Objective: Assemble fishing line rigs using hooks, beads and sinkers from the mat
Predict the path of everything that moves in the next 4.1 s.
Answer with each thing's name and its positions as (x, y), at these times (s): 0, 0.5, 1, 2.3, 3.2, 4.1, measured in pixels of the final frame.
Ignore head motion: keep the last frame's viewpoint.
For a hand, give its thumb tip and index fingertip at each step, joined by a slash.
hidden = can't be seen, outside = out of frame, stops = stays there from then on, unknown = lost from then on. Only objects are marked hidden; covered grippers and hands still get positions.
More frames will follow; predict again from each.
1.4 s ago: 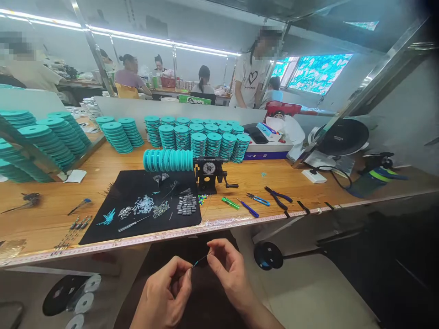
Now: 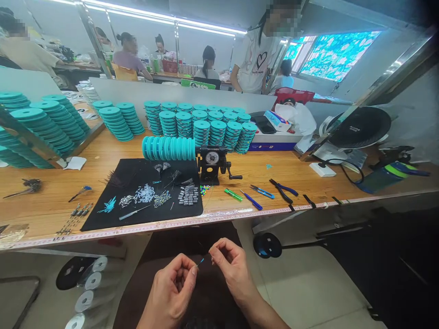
left hand: (199, 267)/(195, 282) (192, 263)/(185, 278) (194, 267)/(185, 283) (187, 271)/(192, 280) (190, 272)/(194, 278) (195, 267)/(195, 281)
right hand: (211, 247)/(212, 258) (208, 255)/(208, 252) (211, 249)/(210, 250) (209, 256)/(210, 264) (215, 248)/(216, 257) (217, 248)/(221, 254)

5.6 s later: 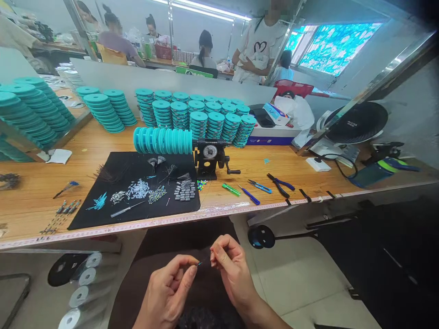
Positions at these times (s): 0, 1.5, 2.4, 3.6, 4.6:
left hand: (197, 269)/(198, 271) (195, 258)/(196, 269) (201, 264)/(202, 275) (206, 264)/(213, 271) (208, 260)/(208, 276)
right hand: (214, 245)/(215, 256) (220, 229)/(210, 229) (216, 246)/(219, 255) (219, 244)/(221, 246) (217, 241)/(220, 250)

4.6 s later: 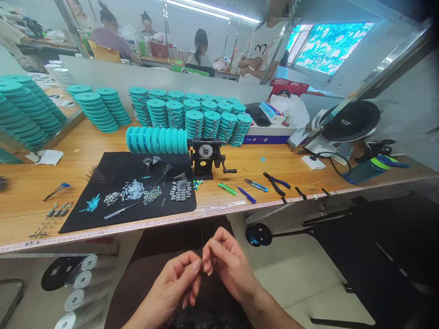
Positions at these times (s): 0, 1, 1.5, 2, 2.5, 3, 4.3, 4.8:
fishing line rig with teal sleeve: (202, 260) hidden hidden (192, 254) (198, 259) (202, 244) (192, 256) (193, 257)
black pliers with dark blue handles: (276, 183) (276, 183) (283, 181) (226, 252) (219, 265) (221, 256) (227, 259) (209, 264)
right hand: (212, 241)/(215, 250) (238, 219)/(237, 221) (275, 178)/(277, 180) (226, 266)/(227, 273) (217, 280)/(225, 284) (215, 263)/(220, 275) (218, 269)/(214, 272) (208, 281)/(208, 285)

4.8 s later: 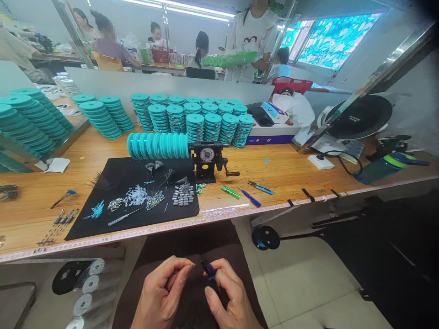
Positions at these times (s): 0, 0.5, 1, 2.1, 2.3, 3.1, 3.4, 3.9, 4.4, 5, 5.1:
fishing line rig with teal sleeve: (195, 265) (198, 279) (189, 256) (195, 269) (199, 271) (194, 260) (194, 258) (193, 259) (192, 256) (196, 265) (195, 267)
black pliers with dark blue handles: (211, 273) (211, 287) (211, 274) (209, 281) (210, 285) (208, 272) (207, 274) (210, 271) (211, 270) (207, 275) (208, 275)
left hand: (191, 269)/(195, 273) (197, 277)/(194, 294) (187, 260)/(189, 264) (196, 271)/(194, 284) (198, 272)/(195, 290) (188, 269)/(193, 269) (188, 268)/(193, 266) (186, 269)/(192, 264) (184, 268)/(190, 259) (193, 269)/(196, 274) (194, 269)/(197, 278)
right hand: (211, 290)/(211, 294) (208, 297)/(219, 308) (210, 284)/(216, 297) (209, 293)/(212, 303) (211, 293)/(218, 308) (210, 282)/(211, 287) (210, 285)/(213, 293) (213, 282)/(216, 292) (213, 280)/(218, 291) (211, 283)/(211, 295) (211, 284)/(211, 297)

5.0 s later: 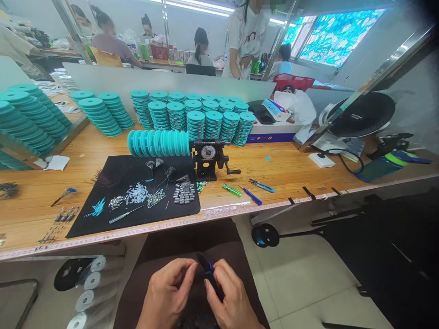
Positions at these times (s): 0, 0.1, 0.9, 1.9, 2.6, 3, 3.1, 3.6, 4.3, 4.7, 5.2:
fishing line rig with teal sleeve: (198, 263) (197, 264) (205, 263) (201, 256) (209, 254) (211, 252) (213, 254) (200, 253) (201, 252) stops
black pliers with dark blue handles: (210, 272) (210, 273) (223, 269) (286, 184) stops
light blue thread snips: (262, 186) (262, 186) (262, 186) (262, 186) (262, 186) (262, 186) (262, 186) (260, 184) (209, 258) (212, 260) (260, 180)
left hand: (195, 267)/(198, 272) (196, 267)/(199, 275) (142, 270)/(149, 275) (205, 258)/(207, 265) (210, 258)/(207, 276) (211, 257)/(212, 263) (213, 259)/(216, 262) (203, 256)/(201, 261) (202, 253)/(202, 265) (203, 252)/(202, 265) (201, 253)/(203, 261)
right hand: (213, 281)/(213, 292) (213, 282)/(213, 294) (222, 279)/(218, 288) (280, 184)/(281, 185) (211, 246)/(212, 256) (217, 234)/(212, 246) (204, 240)/(204, 258) (260, 182)/(260, 180) (213, 251)/(213, 275) (212, 257)/(220, 279) (259, 185)/(257, 183)

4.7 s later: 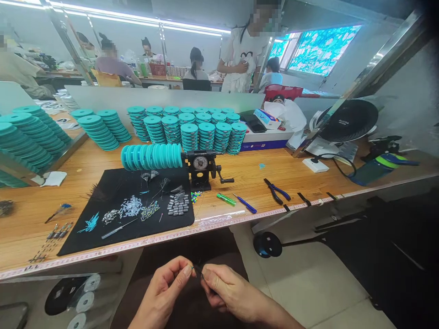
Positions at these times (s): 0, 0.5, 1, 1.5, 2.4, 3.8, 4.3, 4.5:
fishing line rig with teal sleeve: (193, 266) (194, 268) (195, 261) (195, 267) (194, 268) (184, 256) (115, 214) (52, 207)
light blue thread snips: (203, 273) (253, 188) (259, 189) stops
left hand: (193, 265)/(193, 279) (192, 266)/(194, 276) (192, 265)/(193, 273) (197, 268)/(195, 282) (194, 265)/(197, 268) (184, 252)/(184, 261) (112, 214)/(117, 215) (61, 196)/(60, 196)
right hand: (202, 271)/(211, 294) (252, 193)/(251, 191) (201, 264)/(198, 263) (194, 269)/(197, 274) (190, 275)/(194, 277) (183, 257)/(192, 265) (191, 249)/(195, 258) unknown

